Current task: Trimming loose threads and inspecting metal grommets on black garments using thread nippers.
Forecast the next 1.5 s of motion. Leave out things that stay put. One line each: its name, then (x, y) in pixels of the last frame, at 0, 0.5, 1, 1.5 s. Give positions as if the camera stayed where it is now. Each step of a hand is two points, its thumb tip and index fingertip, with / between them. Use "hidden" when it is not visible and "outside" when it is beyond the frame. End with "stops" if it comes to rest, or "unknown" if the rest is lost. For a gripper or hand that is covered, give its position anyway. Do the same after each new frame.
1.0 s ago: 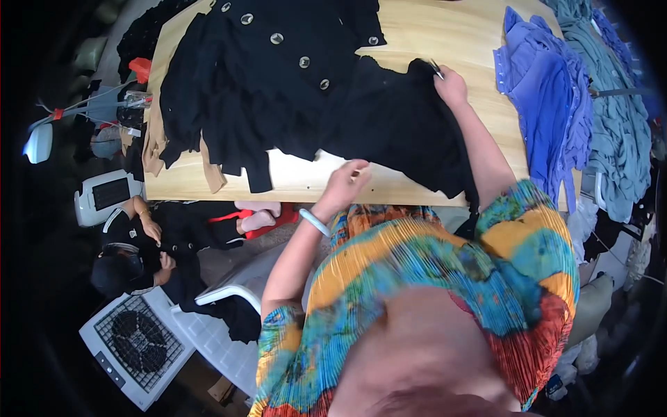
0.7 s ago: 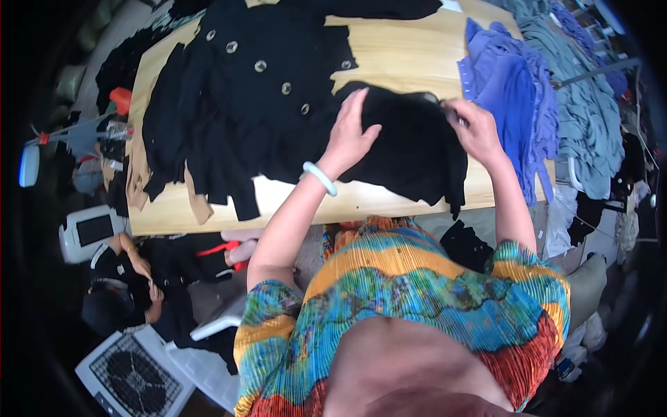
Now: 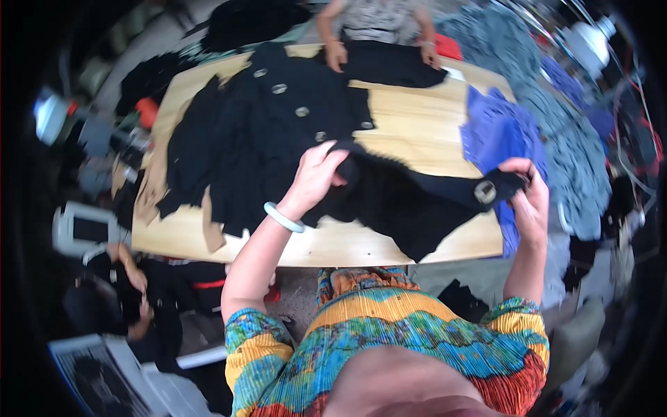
black knit garment with metal button: (409, 203) (407, 334) (419, 213) (269, 179)
black thread nippers: (529, 173) (501, 168) (472, 165) (443, 162)
left hand: (346, 157)/(351, 160) (475, 289)/(439, 269) (435, 256)/(375, 220) (195, 162)/(185, 125)
right hand: (513, 192)/(503, 169) (237, 265)/(223, 285) (406, 93)/(366, 82) (425, 172)/(410, 156)

